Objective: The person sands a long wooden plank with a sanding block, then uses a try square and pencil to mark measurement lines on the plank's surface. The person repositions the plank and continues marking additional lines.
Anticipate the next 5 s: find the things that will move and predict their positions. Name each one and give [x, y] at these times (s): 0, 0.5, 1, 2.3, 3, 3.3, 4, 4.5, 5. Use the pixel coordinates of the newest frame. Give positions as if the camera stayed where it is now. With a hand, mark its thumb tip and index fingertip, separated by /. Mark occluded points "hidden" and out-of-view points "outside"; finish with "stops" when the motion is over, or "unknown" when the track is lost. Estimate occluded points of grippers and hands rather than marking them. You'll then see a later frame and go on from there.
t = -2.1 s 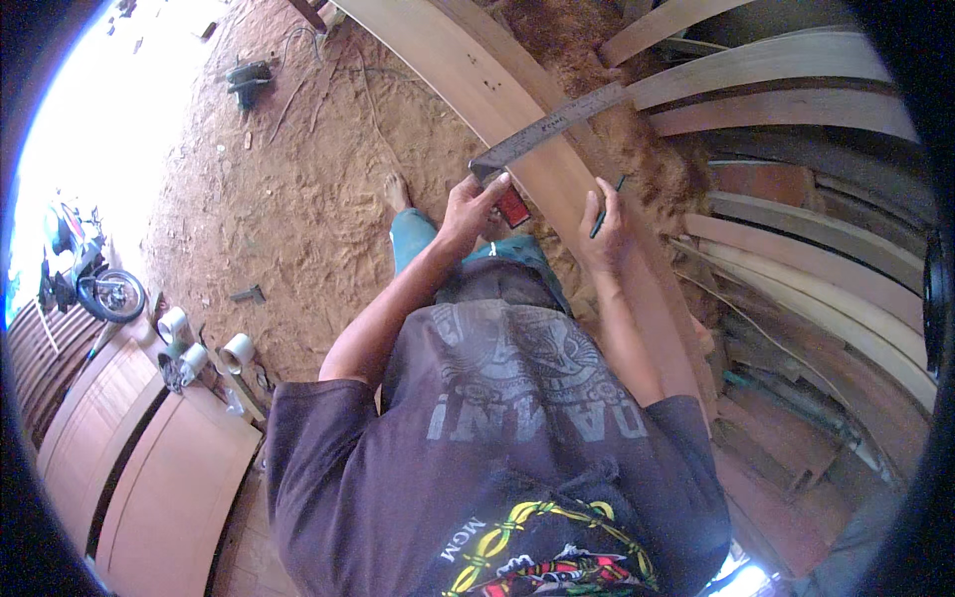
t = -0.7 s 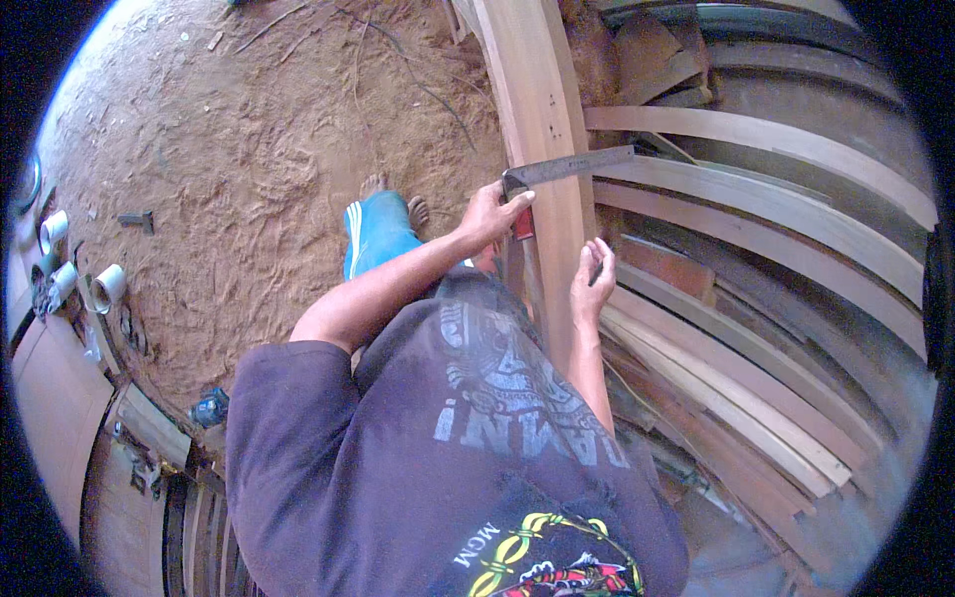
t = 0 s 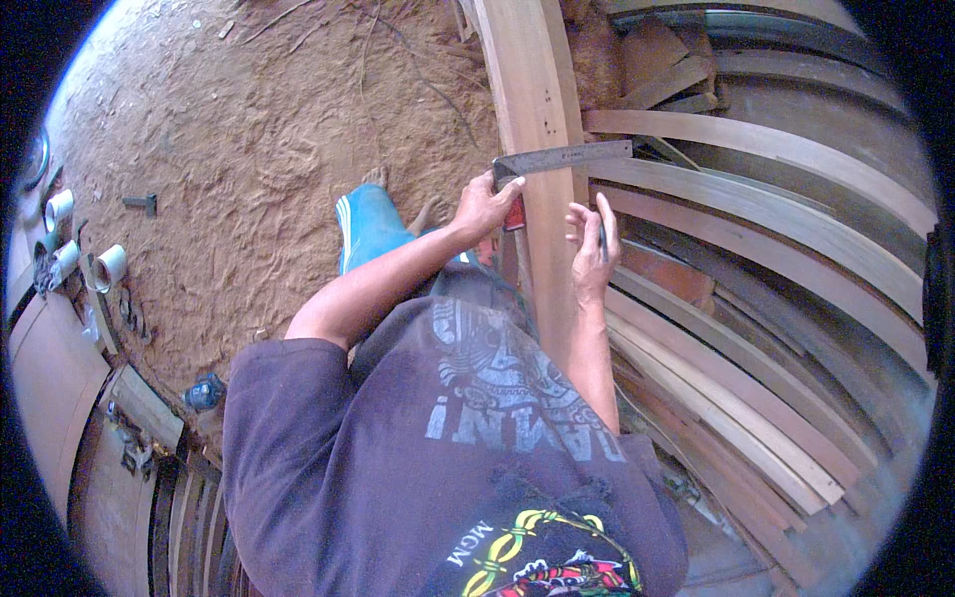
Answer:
metal try square with red handle: [537, 161] [521, 163] [513, 166] [532, 183] [544, 183] [544, 186] [563, 183] [544, 270] [548, 274]
dark pencil: [603, 239] [578, 169] [555, 145] [602, 232] [596, 236] [590, 218] hidden hidden [574, 315]
left hand: [519, 180]/[513, 178] [518, 179]/[512, 177] [519, 181]/[511, 177] [516, 204]/[511, 205] [529, 203]/[520, 203] [528, 205]/[520, 203] [519, 214]/[513, 211] [530, 289]/[524, 282] [533, 294]/[530, 287]
right hand: [596, 212]/[592, 196] [564, 154]/[552, 157] [537, 137]/[529, 147] [596, 215]/[583, 219] [588, 220]/[576, 225] [581, 202]/[568, 207] [509, 181]/[514, 181] [599, 295]/[601, 287] [574, 296]/[576, 288]

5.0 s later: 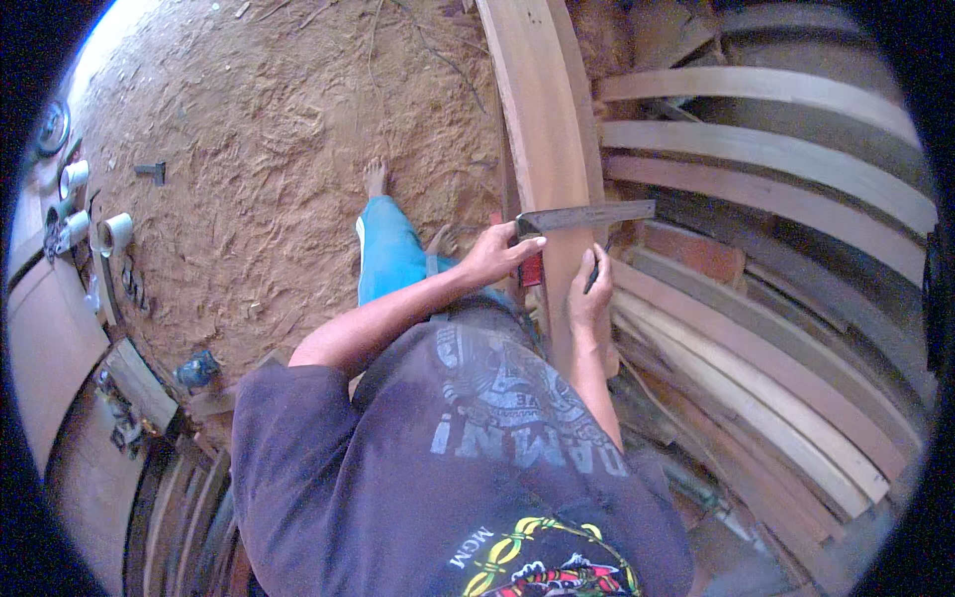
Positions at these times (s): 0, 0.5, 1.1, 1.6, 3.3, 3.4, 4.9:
metal try square with red handle: [558, 219] [551, 161] [548, 163] [550, 160] [540, 163] [541, 163] [559, 246]
dark pencil: [592, 276] [599, 282] [599, 286] [600, 283] [633, 147] [638, 149] [596, 307]
left hand: [539, 242]/[537, 237] [534, 181]/[533, 177] [531, 180]/[531, 179] [531, 178]/[530, 175] [519, 181]/[517, 183] [520, 181]/[517, 183] [542, 271]/[539, 264]
right hand: [591, 251]/[595, 244] [594, 261]/[598, 255] [594, 265]/[598, 258] [595, 264]/[600, 258] [616, 133]/[605, 140] [620, 134]/[610, 140] [600, 292]/[604, 282]

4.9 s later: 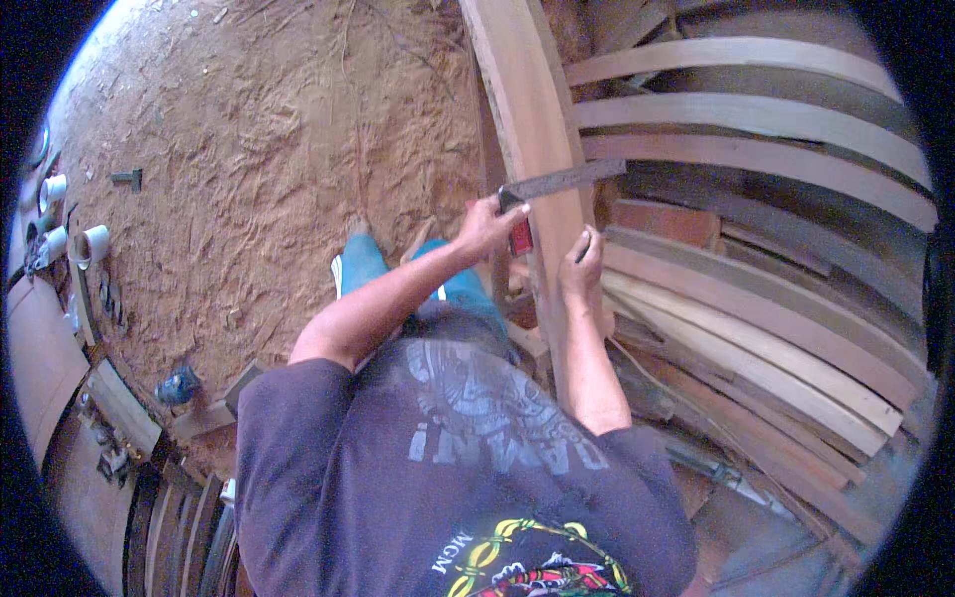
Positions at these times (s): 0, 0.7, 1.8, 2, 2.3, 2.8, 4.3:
metal try square with red handle: [539, 187] [542, 187] [542, 186] [542, 186] [541, 186] [530, 188] [549, 235]
dark pencil: [583, 249] [593, 255] [605, 208] [605, 210] [604, 210] [583, 181] [594, 265]
left hand: [526, 211]/[521, 210] [526, 207]/[523, 203] [526, 204]/[522, 202] [526, 204]/[522, 201] [524, 204]/[519, 200] [525, 203]/[518, 197] [537, 255]/[532, 258]
right hand: [584, 232]/[587, 224] [593, 238]/[596, 226] [595, 195]/[583, 190] [595, 196]/[583, 192] [594, 196]/[582, 192] [566, 171]/[554, 176] [591, 251]/[577, 257]

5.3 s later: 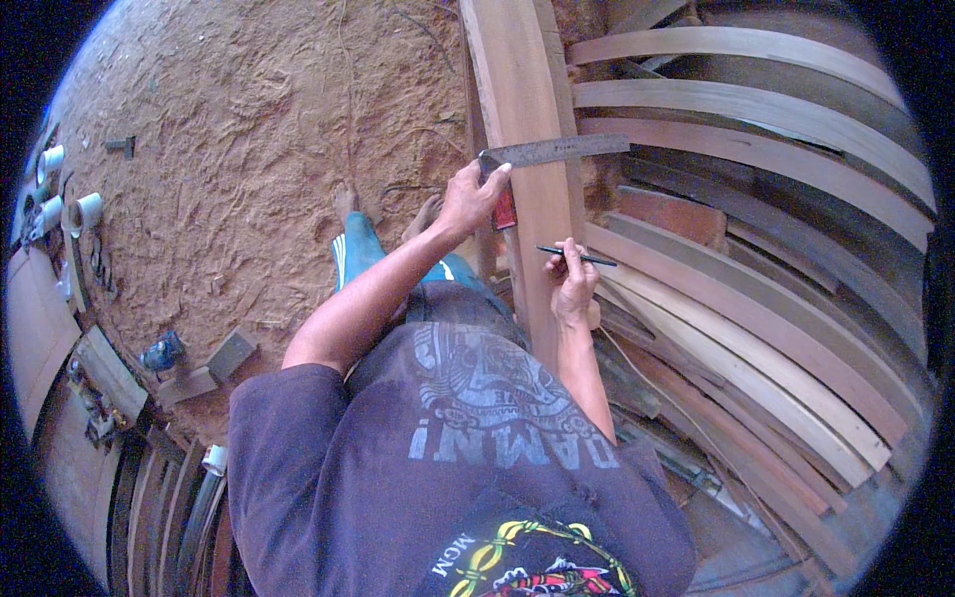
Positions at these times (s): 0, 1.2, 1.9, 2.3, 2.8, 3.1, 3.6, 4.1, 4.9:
metal try square with red handle: [527, 154] [523, 162] [541, 235] [531, 218] [529, 192] [532, 197] [527, 196] [526, 194] [505, 196]
dark pencil: [577, 255] [585, 146] [584, 276] [582, 273] [581, 270] [581, 275] [578, 275] [581, 261] [551, 173]
left hand: [506, 166]/[499, 169] [507, 178]/[503, 177] [525, 254]/[518, 257] [513, 234]/[512, 230] [513, 205]/[510, 201] [512, 212]/[509, 212] [506, 212]/[504, 211] stops
right hand: [571, 240]/[560, 246] [547, 134]/[543, 141] [601, 266]/[585, 269] [587, 258]/[571, 262] [584, 258]/[570, 262] [587, 261]/[571, 266] [584, 261]/[567, 267] [581, 246]/[568, 250] [520, 171]/[518, 176]

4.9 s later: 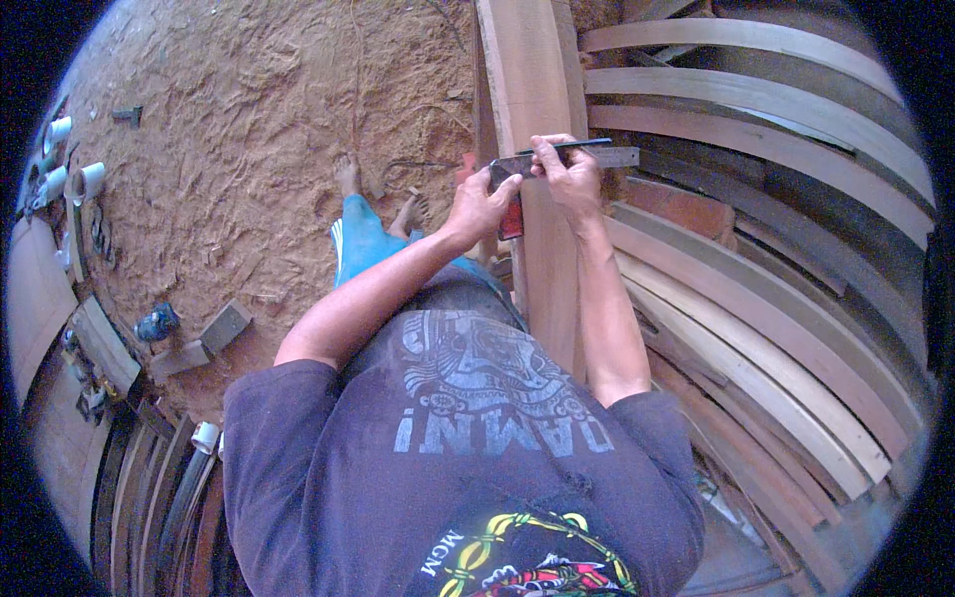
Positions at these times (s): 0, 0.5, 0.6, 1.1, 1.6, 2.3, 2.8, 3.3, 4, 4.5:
metal try square with red handle: [516, 167] [578, 152] [579, 148] [470, 182] [448, 186] [520, 340] [542, 351] stops
dark pencil: [567, 145] [499, 150] [510, 143] [602, 305] [562, 336] [574, 368] [574, 394] [577, 389] [576, 373] [577, 342]
left hand: [516, 176]/[512, 177] [507, 170]/[504, 167] [503, 162]/[499, 160] [439, 212]/[437, 218] [409, 220]/[409, 219] [502, 357]/[495, 347] [529, 365]/[525, 357] stops
right hand: [535, 140]/[532, 146] [502, 144]/[507, 141] [500, 143]/[501, 141] [602, 291]/[602, 282] [566, 332]/[571, 331] [581, 357]/[585, 349] [576, 383]/[575, 375] [576, 379]/[576, 371] [565, 370]/[554, 361] [556, 342]/[555, 341]

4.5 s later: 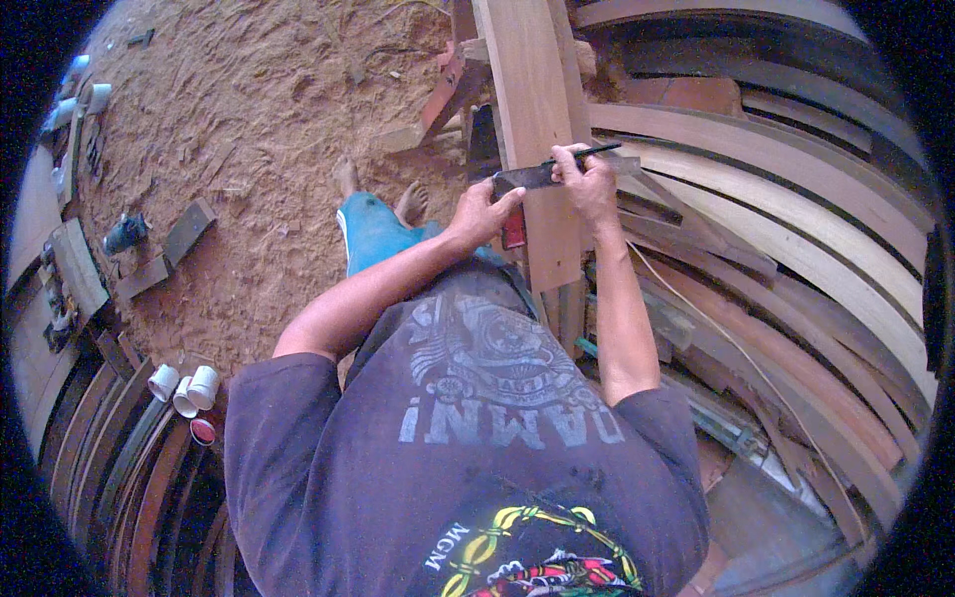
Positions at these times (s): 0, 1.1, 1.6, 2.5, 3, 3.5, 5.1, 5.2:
metal try square with red handle: [531, 178] [214, 37] outside outside outside outside hidden hidden
dark pencil: [583, 152] [576, 66] [553, 52] outside outside outside outside outside
long wooden plank: [527, 72] [527, 72] [527, 72] [527, 72] [527, 72] outside outside outside
left hand: [520, 192]/[513, 190] [198, 53]/[204, 56] outside outside outside outside unknown
right hand: [554, 149]/[553, 157] [558, 47]/[590, 45] [544, 30]/[571, 33] outside outside outside outside outside

